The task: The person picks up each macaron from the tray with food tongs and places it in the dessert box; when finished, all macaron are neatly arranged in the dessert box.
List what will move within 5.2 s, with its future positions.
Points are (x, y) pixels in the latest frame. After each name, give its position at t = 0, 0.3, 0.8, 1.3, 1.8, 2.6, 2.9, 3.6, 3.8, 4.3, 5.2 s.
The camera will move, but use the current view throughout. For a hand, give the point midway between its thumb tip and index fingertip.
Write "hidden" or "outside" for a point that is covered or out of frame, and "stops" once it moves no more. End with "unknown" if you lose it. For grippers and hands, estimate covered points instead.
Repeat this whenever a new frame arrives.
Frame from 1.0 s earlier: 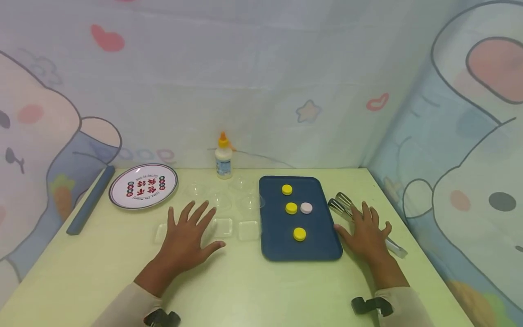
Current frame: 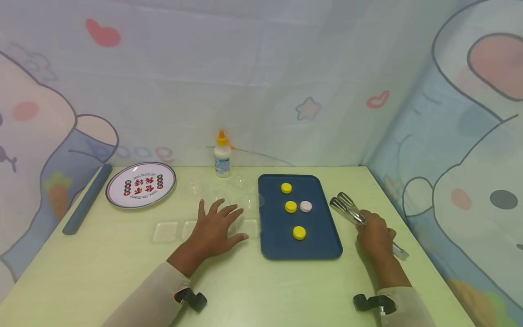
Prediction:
metal food tongs: (369, 226) (368, 224) (356, 221) (344, 225) (341, 230) (338, 234) (338, 234) (334, 230) (330, 229) (317, 226) (290, 225)
yellow macaron: (299, 233) (299, 233) (299, 233) (299, 233) (299, 233) (299, 233) (299, 232) (297, 221) (293, 219) (280, 217) (255, 218)
right hand: (351, 215) (354, 211) (340, 209) (329, 218) (326, 224) (324, 229) (324, 228) (320, 224) (318, 223) (305, 222) (280, 220)

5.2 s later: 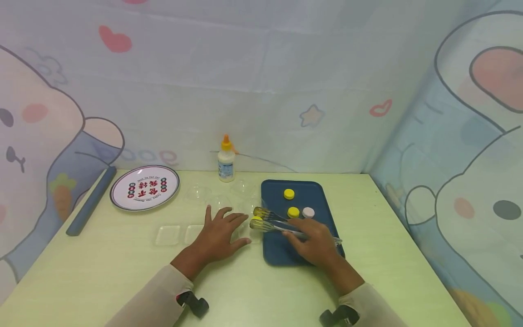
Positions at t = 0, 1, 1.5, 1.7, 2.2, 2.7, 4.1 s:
metal food tongs: (293, 230) (286, 233) (285, 233) (286, 233) (286, 233) (286, 232) (324, 226)
yellow macaron: (257, 223) (250, 228) stops
left hand: (248, 223) (247, 219) (247, 219) (247, 219) (248, 219) (247, 219) (225, 218)
right hand: (283, 225) (274, 228) (272, 228) (272, 228) (272, 228) (274, 227) (311, 217)

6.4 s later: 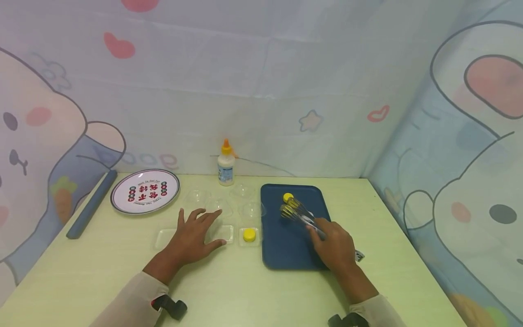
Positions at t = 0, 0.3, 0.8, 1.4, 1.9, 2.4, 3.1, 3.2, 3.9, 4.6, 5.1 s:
metal food tongs: (319, 230) (312, 228) (293, 228) (276, 230) (262, 233) (258, 237) (256, 237) (256, 237) (257, 237) (280, 228) (305, 218)
yellow macaron: (288, 210) (280, 209) (261, 212) (244, 215) (228, 221) (224, 226) (222, 228) (222, 228) stops
right hand: (306, 222) (300, 220) (282, 221) (267, 224) (253, 227) (247, 230) (245, 229) (245, 229) (246, 230) (269, 219) (293, 209)

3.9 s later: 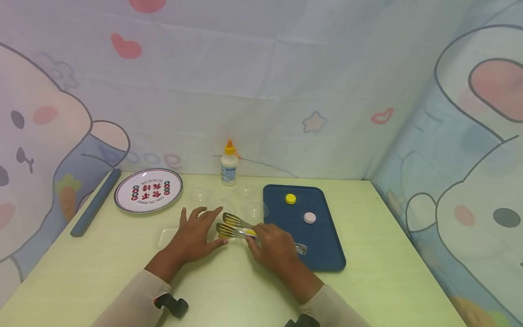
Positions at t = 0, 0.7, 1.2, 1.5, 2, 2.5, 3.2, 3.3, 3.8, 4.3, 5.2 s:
metal food tongs: (260, 237) (283, 228) (308, 219) (311, 220) (313, 221) (313, 221) (312, 221) (313, 221) (308, 218) (298, 218) (268, 226)
yellow macaron: (290, 199) (290, 199) (290, 199) (290, 199) (290, 199) (291, 198) (291, 198) (292, 197) (284, 193) (269, 194) (234, 207)
left hand: (225, 220) (205, 222) stops
right hand: (249, 230) (272, 220) (295, 209) (301, 209) (303, 209) (303, 211) (302, 212) (302, 211) (298, 208) (289, 209) (261, 220)

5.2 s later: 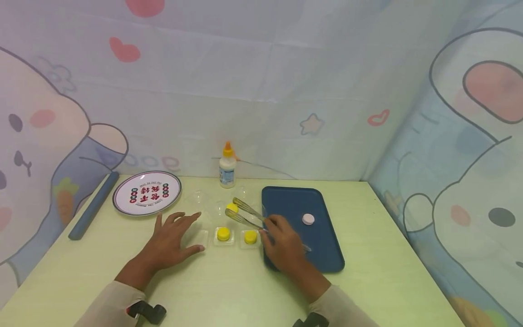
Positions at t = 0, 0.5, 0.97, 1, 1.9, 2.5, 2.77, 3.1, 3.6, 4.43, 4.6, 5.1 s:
metal food tongs: (266, 227) (250, 234) (240, 237) (240, 237) (232, 239) (230, 239) (229, 238) (227, 237) (226, 236) (231, 234) (235, 231) (266, 226)
yellow macaron: (232, 209) (213, 219) (203, 225) (203, 225) (196, 230) (196, 231) stops
right hand: (260, 222) (244, 228) (235, 232) (235, 232) (226, 235) (226, 236) (225, 236) (222, 235) (223, 235) (225, 230) (229, 226) (258, 220)

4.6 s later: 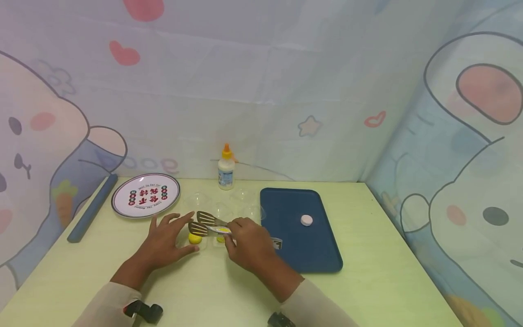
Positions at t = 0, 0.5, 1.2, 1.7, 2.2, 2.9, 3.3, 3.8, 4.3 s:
metal food tongs: (234, 233) (264, 227) (302, 231) (325, 233) (338, 235) (338, 238) (338, 237) (333, 233) (308, 227)
pink macaron: (306, 220) (306, 220) (306, 220) (306, 220) (306, 220) (308, 218) (308, 217) (303, 212) (278, 206)
left hand: (199, 225) (194, 225) (172, 229) stops
right hand: (228, 227) (257, 221) (293, 222) (314, 225) (326, 225) (325, 228) (325, 227) (319, 225) (298, 222)

